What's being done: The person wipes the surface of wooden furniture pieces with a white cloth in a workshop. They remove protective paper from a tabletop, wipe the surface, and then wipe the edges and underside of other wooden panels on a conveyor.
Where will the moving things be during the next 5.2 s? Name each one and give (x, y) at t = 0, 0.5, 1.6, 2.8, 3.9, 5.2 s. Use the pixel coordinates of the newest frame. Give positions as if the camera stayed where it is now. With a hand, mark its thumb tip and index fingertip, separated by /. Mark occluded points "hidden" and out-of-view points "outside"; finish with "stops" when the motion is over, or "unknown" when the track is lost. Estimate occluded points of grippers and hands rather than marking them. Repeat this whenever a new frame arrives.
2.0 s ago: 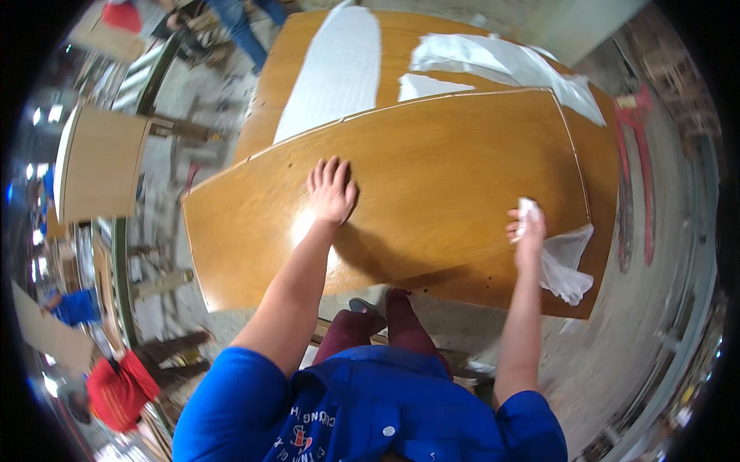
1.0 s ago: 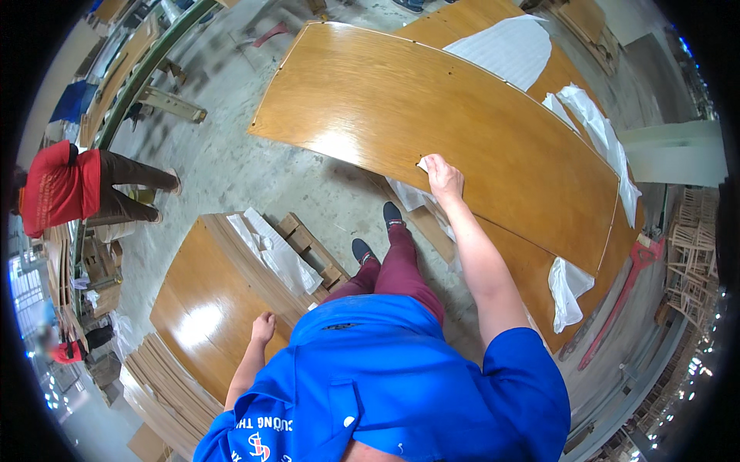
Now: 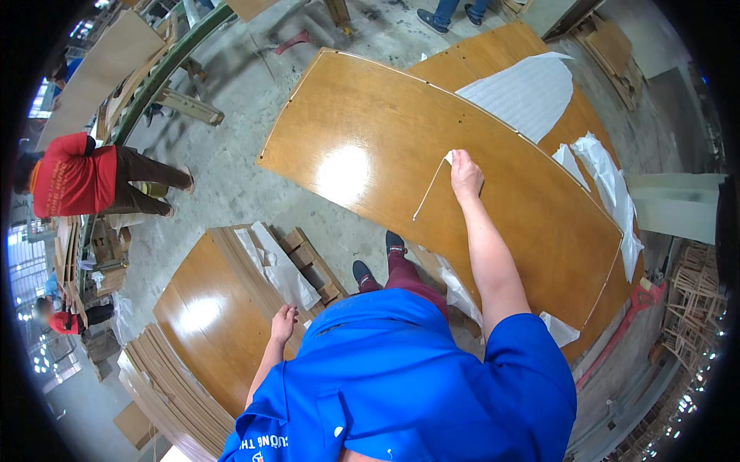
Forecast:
small white cloth-like glue pouch: (450, 157) (467, 125) (293, 218) (268, 419) (256, 424) (260, 440)
left hand: (294, 305)/(297, 305) (304, 299)/(307, 299) (305, 247)/(289, 232) (284, 421)/(291, 417) (272, 427)/(274, 420) (268, 443)/(265, 433)
right hand: (454, 149)/(456, 153) (471, 116)/(472, 122) (299, 201)/(282, 210) (271, 421)/(274, 422) (264, 429)/(271, 428) (263, 436)/(269, 440)

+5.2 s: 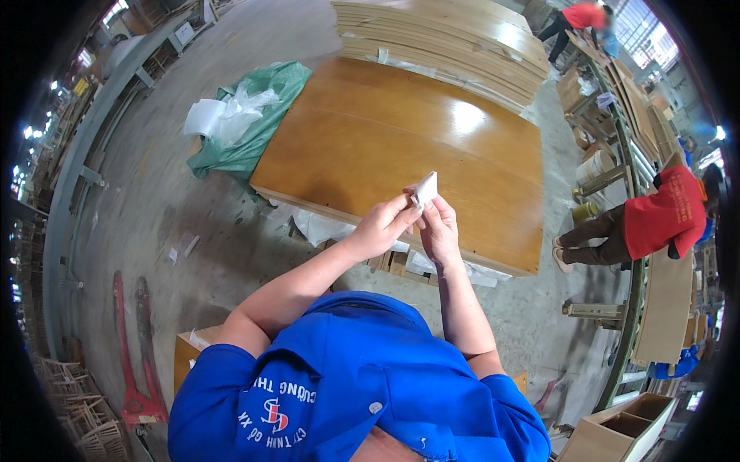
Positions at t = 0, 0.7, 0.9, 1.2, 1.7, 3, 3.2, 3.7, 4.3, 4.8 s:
small white cloth-like glue pouch: (424, 189) (314, 149) (303, 124) (303, 110) (301, 111) (284, 139) (283, 143) (277, 153) (262, 181) (264, 182)
left hand: (418, 207)/(425, 208) (313, 172)/(321, 184) (281, 208)/(288, 217) (250, 267)/(254, 273) (261, 275)/(265, 281) (262, 279)/(267, 285) (263, 278)/(268, 284) (261, 279)/(266, 286) (267, 281)/(272, 287) (268, 283)/(273, 289)
right hand: (425, 201)/(410, 190) (315, 150)/(312, 144) (304, 125)/(305, 120) (302, 109)/(304, 107) (301, 106)/(303, 105) (286, 136)/(286, 133) (285, 141)/(285, 138) (279, 150)/(278, 147) (265, 180)/(263, 176) (266, 181)/(264, 178)

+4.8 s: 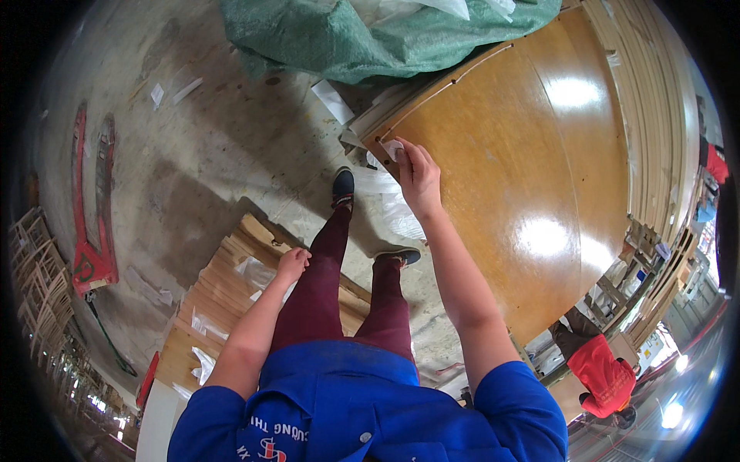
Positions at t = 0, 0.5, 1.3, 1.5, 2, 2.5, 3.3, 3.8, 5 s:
small white cloth-like glue pouch: (393, 149) (396, 165) (428, 207) (443, 228) (460, 254) (465, 260) (488, 300) (490, 302) (503, 328)
left hand: (306, 249)/(310, 257) (308, 249)/(312, 256) (320, 253)/(322, 261) (329, 250)/(330, 257) (363, 234)/(363, 235) (483, 229)/(481, 228) (542, 257)/(537, 253) (541, 267)/(547, 257) (534, 256)/(545, 247)
right hand: (399, 152)/(397, 140) (401, 169)/(401, 157) (432, 211)/(432, 201) (446, 232)/(448, 223) (463, 258)/(465, 251) (465, 265)/(470, 257) (489, 303)/(491, 298) (490, 305)/(492, 301) (503, 330)/(504, 328)

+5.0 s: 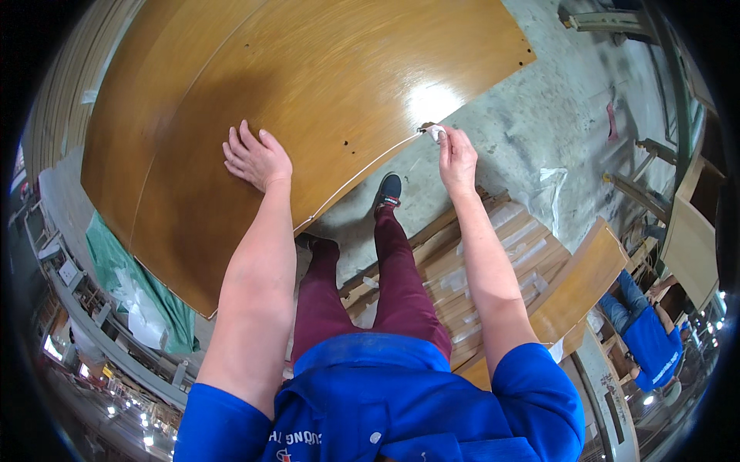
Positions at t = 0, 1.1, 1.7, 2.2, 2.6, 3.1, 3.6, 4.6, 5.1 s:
small white cloth-like glue pouch: (436, 133) (528, 72) outside outside outside outside outside (535, 59) (530, 72)
right hand: (442, 133)/(442, 126) (533, 71)/(533, 71) outside outside outside outside outside (540, 58)/(538, 60) (533, 70)/(532, 71)

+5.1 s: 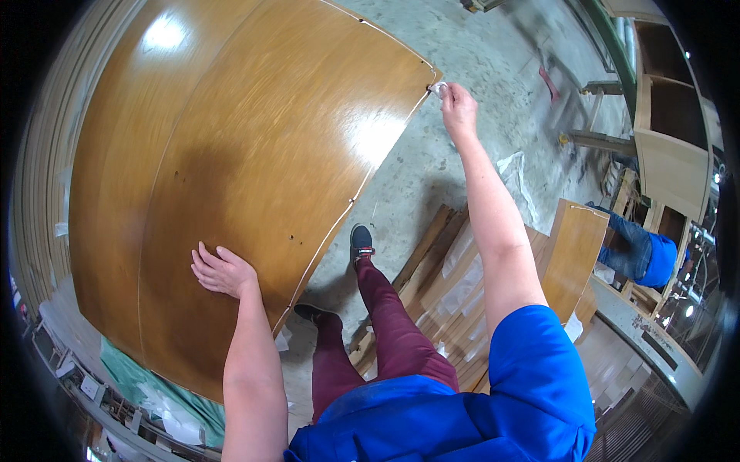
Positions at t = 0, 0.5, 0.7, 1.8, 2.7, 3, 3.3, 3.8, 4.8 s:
small white cloth-like glue pouch: (441, 89) (302, 116) (210, 156) (227, 188) (309, 230) (322, 237) (329, 240) (451, 277) (630, 72)
left hand: (217, 248)/(198, 244) (226, 246)/(205, 242) (228, 244)/(207, 240) (228, 240)/(207, 236) (223, 236)/(202, 232) (223, 236)/(201, 232) (223, 236)/(201, 234) (219, 245)/(198, 240) (628, 82)/(620, 81)
right hand: (442, 86)/(442, 86) (305, 120)/(303, 110) (209, 159)/(211, 150) (227, 187)/(229, 180) (311, 230)/(310, 224) (325, 239)/(322, 232) (335, 245)/(332, 234) (463, 272)/(451, 268) (636, 79)/(631, 72)

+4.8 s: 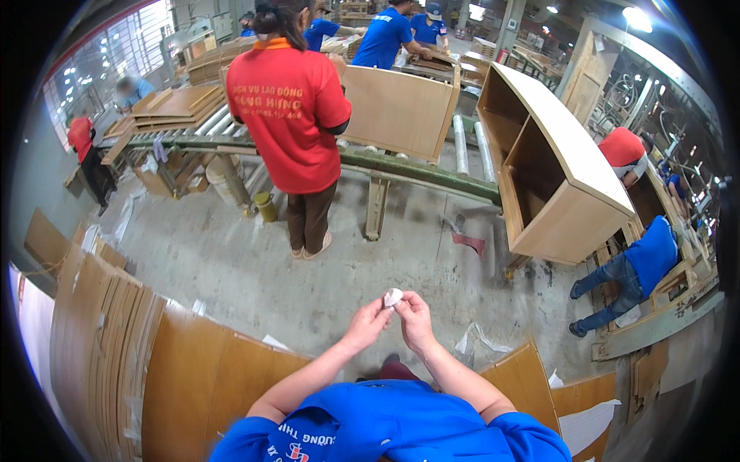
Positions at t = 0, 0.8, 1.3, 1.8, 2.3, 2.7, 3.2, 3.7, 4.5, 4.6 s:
small white cloth-like glue pouch: (392, 298) (264, 182) (173, 174) (127, 182) (125, 159) (176, 118) (216, 95) (224, 91) (210, 101) (209, 101)
left hand: (391, 310)/(394, 309) (265, 188)/(273, 191) (174, 177)/(180, 180) (130, 185)/(133, 183) (123, 164)/(127, 166) (143, 141)/(145, 145) (178, 108)/(178, 109) stops
right hand: (395, 302)/(393, 297) (269, 183)/(261, 188) (178, 174)/(173, 178) (131, 178)/(128, 183) (125, 158)/(123, 160) (177, 118)/(178, 117) (217, 95)/(219, 93) (223, 91)/(227, 90) (211, 99)/(212, 100) (209, 101)/(210, 102)

